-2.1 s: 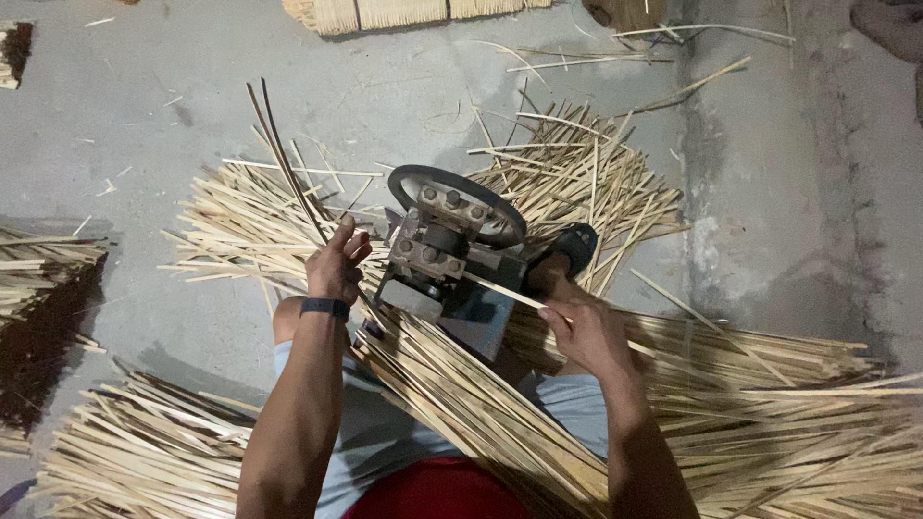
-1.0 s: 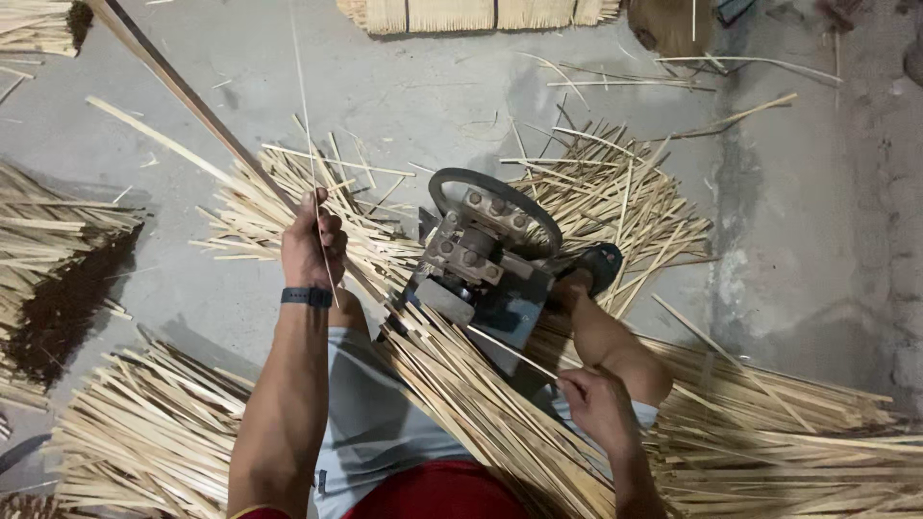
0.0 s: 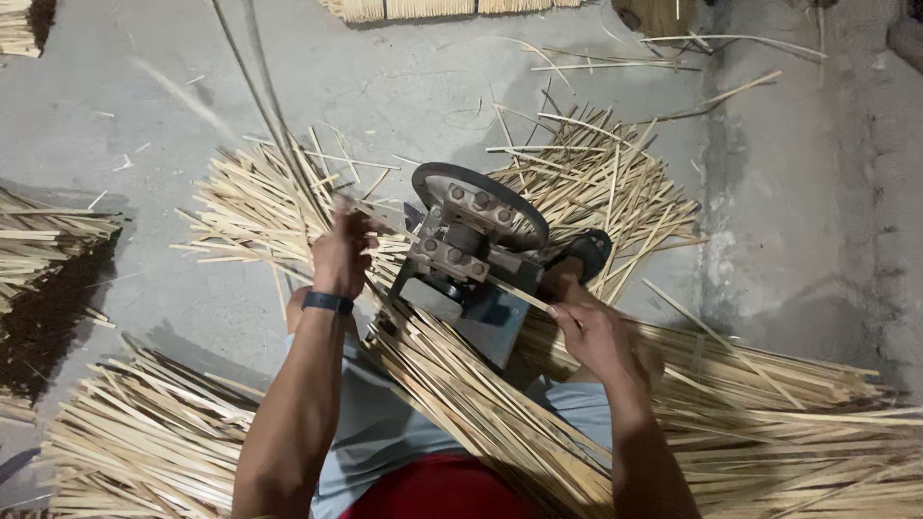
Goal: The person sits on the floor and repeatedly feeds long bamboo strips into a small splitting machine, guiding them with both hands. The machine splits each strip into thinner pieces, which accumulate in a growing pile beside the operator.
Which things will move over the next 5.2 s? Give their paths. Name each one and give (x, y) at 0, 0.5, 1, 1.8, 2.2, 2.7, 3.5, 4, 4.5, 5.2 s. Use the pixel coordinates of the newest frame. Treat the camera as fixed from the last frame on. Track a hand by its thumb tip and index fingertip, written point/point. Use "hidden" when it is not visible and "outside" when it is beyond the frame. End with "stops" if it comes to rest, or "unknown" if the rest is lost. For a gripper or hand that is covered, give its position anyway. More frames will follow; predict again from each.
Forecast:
bunch of thin split bamboo strips: (286, 151) (172, 122) (540, 262) (327, 160) (231, 143) (270, 161) (171, 136) (424, 185) (191, 159) (308, 168)
long bamboo strip: (512, 291) (216, 114) (546, 310) (513, 287) hidden hidden hidden hidden hidden hidden
long bamboo strip: hidden hidden hidden hidden (534, 385) (604, 340) (286, 163) (485, 217) (606, 325) (378, 230)
left hand: (352, 203)/(365, 215) (274, 139)/(285, 141) (490, 288)/(462, 282) (376, 207)/(383, 211) (301, 164)/(319, 169) (339, 205)/(349, 221) (260, 130)/(268, 146) (484, 251)/(491, 250) (251, 169)/(290, 160) (349, 206)/(354, 222)
right hand: (555, 312)/(554, 305) (552, 317)/(553, 306) (568, 315)/(567, 310) (550, 315)/(552, 312) (534, 391)/(533, 386) (603, 342)/(605, 337) (557, 319)/(560, 314) (499, 260)/(487, 240) (618, 335)/(615, 335) (551, 348)/(561, 361)

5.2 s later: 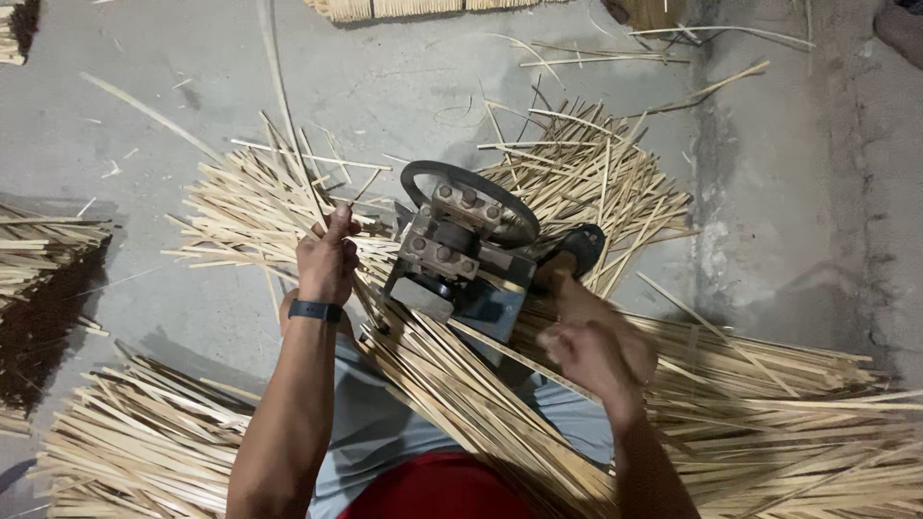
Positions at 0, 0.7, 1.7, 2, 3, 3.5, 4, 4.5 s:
bunch of thin split bamboo strips: (300, 170) (296, 174) (516, 255) (413, 213) (303, 198) (289, 196) (313, 184) (308, 193)
long bamboo strip: hidden (575, 317) (553, 255) (581, 301) (367, 223) hidden hidden hidden
long bamboo strip: hidden hidden hidden hidden hidden (559, 372) (558, 310) (544, 305)
left hand: (342, 207)/(347, 223) (350, 210)/(351, 210) (493, 285)/(485, 277) (446, 201)/(459, 212) (342, 213)/(346, 228) (333, 221)/(338, 229) (361, 215)/(363, 225) (357, 214)/(357, 224)
right hand: (548, 343)/(558, 356) (581, 321)/(580, 315) (533, 297)/(542, 268) (607, 309)/(604, 302) (509, 392)/(506, 386) (542, 371)/(546, 366) (534, 306)/(539, 304) (521, 298)/(525, 292)

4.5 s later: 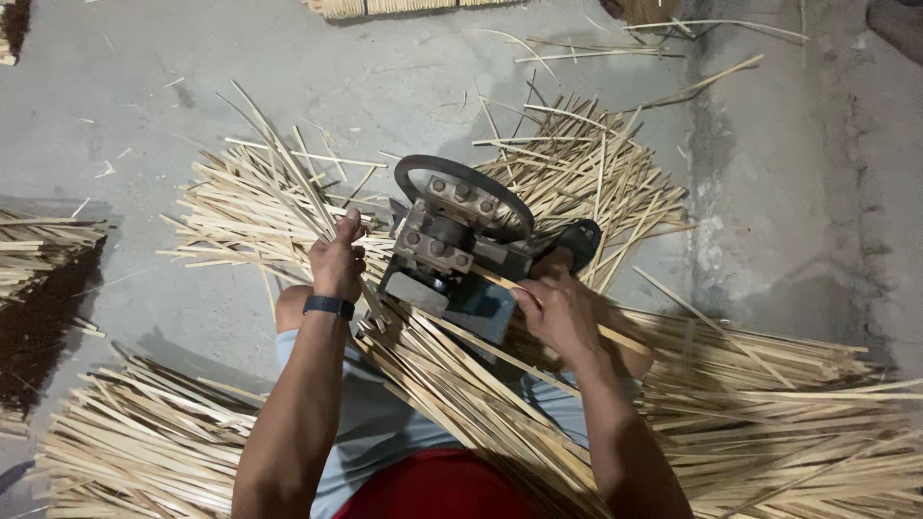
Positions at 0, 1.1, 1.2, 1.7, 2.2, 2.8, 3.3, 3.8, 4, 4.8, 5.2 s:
bunch of thin split bamboo strips: (303, 190) (285, 192) (289, 191) (290, 165) (403, 200) (247, 143) (261, 164) (288, 185) (289, 186) (293, 184) (273, 155)
long bamboo strip: hidden (613, 335) (594, 322) (343, 203) (481, 264) (627, 329) (590, 316) (388, 233) hidden hidden hidden
long bamboo strip: hidden hidden hidden hidden hidden hidden hidden hidden hidden (548, 301) (350, 209)
left hand: (353, 211)/(353, 221) (333, 213)/(339, 227) (337, 213)/(344, 226) (349, 196)/(356, 208) (424, 210)/(437, 220) (309, 176)/(333, 182) (321, 204)/(335, 209) (344, 212)/(348, 225) (344, 213)/(347, 225) (362, 212)/(365, 214) (340, 185)/(349, 196)
right hand: (518, 293)/(522, 288) (616, 332)/(614, 338) (599, 321)/(600, 320) (544, 303)/(547, 300) (528, 274)/(527, 243) (637, 331)/(645, 332) (592, 317)/(604, 328) (533, 340)/(534, 341) (512, 391)/(511, 388) (561, 317)/(560, 300) (546, 311)/(552, 297)

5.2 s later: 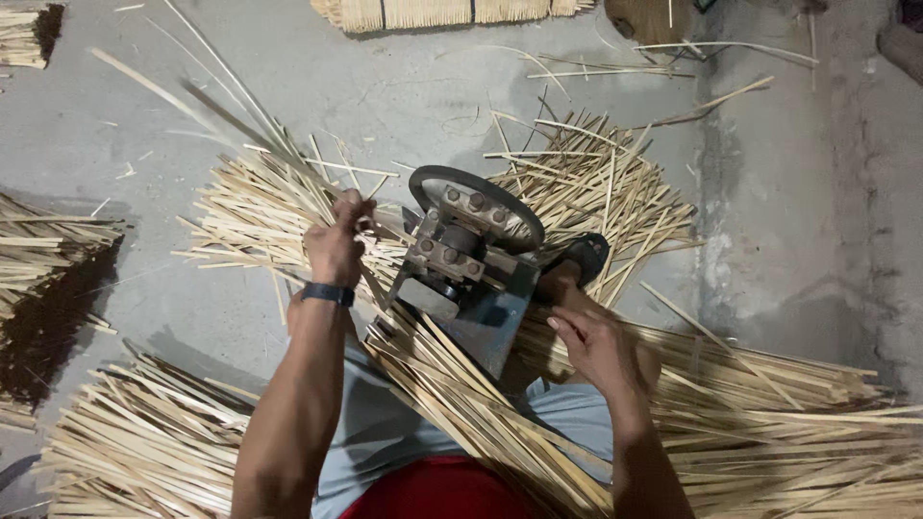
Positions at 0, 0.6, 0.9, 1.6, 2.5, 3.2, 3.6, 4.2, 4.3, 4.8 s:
bunch of thin split bamboo strips: (288, 161) (404, 144) (423, 142) (262, 170) (335, 163) (338, 168) (297, 185) (289, 161) (283, 162) (304, 120)
long bamboo strip: (361, 216) (472, 135) (488, 217) (631, 352) (469, 186) hidden hidden hidden hidden hidden
long bamboo strip: hidden hidden hidden hidden hidden (524, 414) (609, 356) (506, 289) (369, 216) (480, 262)
left hand: (352, 193)/(360, 203) (461, 171)/(459, 156) (485, 176)/(489, 172) (331, 200)/(333, 209) (393, 200)/(398, 194) (368, 205)/(371, 213) (337, 222)/(340, 226) (376, 208)/(380, 215) (366, 203)/(370, 211) (370, 186)/(376, 184)
right hand: (551, 323)/(558, 309) (503, 283)/(517, 229) (491, 260)/(504, 205) (651, 363)/(654, 361) (526, 410)/(526, 409) (528, 421)/(528, 414) (635, 371)/(634, 373) (576, 324)/(578, 325) (572, 332)/(578, 333) (550, 314)/(558, 287)

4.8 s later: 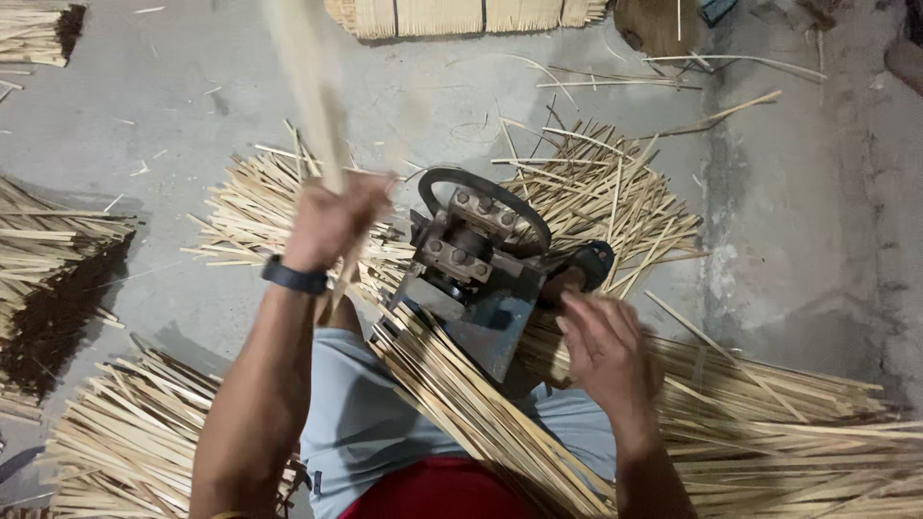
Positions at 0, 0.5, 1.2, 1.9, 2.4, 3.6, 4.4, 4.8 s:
bunch of thin split bamboo strips: (320, 123) (402, 127) (324, 180) (301, 187) (305, 174) (222, 121) (323, 126) (334, 174)
long bamboo strip: (487, 266) (599, 316) hidden hidden hidden hidden hidden hidden
long bamboo strip: hidden hidden hidden (605, 381) (639, 353) (306, 166) (603, 339) (519, 297)
left hand: (382, 188)/(388, 186) (424, 193)/(421, 201) (380, 213)/(375, 220) (353, 220)/(357, 230) (359, 222)/(361, 233) (297, 151)/(303, 157) (376, 173)/(377, 183) (392, 216)/(389, 223)
right hand: (557, 319)/(564, 293) (614, 318)/(609, 314) (552, 337)/(555, 333) (624, 385)/(624, 379) (649, 346)/(656, 367) (557, 329)/(560, 319) (612, 345)/(617, 342) (558, 317)/(560, 307)

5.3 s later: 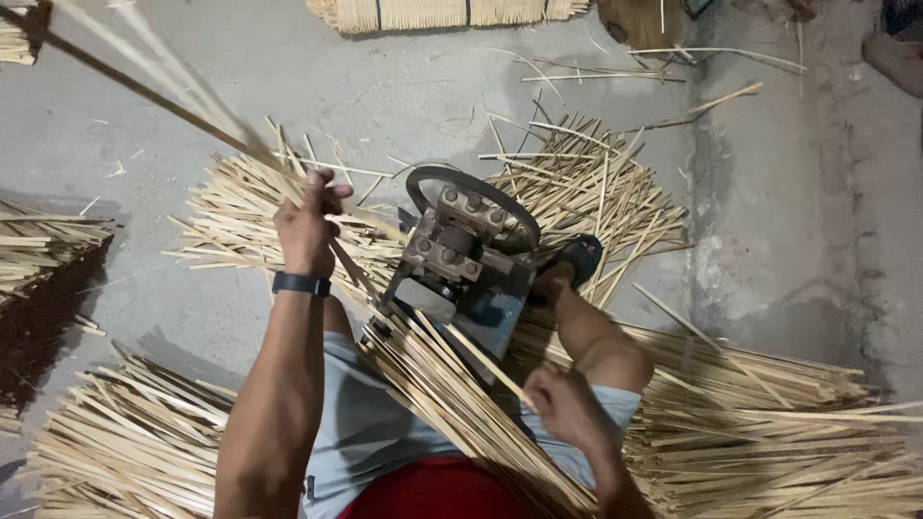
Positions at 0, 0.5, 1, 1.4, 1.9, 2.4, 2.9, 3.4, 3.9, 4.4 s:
bunch of thin split bamboo strips: (238, 141) (278, 172) (274, 183) (299, 191) (241, 152) (164, 151) (314, 167) (208, 187) (239, 198) (235, 239)
long bamboo strip: (531, 402) (591, 368) (620, 349) (557, 316) (278, 134) (208, 127) (352, 142) (669, 378) (573, 315) hidden
left hand: (315, 174)/(331, 178) (320, 200)/(340, 208) (336, 212)/(348, 231) (368, 217)/(367, 226) (332, 173)/(329, 174) (252, 157)/(246, 162) (386, 211)/(396, 212) (283, 191)/(286, 207) (316, 217)/(318, 223) (296, 249)/(304, 253)
right hand: (542, 401)/(536, 403) (570, 337)/(588, 359) (548, 292)/(556, 283) (530, 289)/(541, 311) (527, 319)/(530, 316) (561, 331)/(559, 323) (455, 305)/(450, 286) (704, 403)/(705, 404) (588, 351)/(588, 345) (513, 390)/(513, 373)

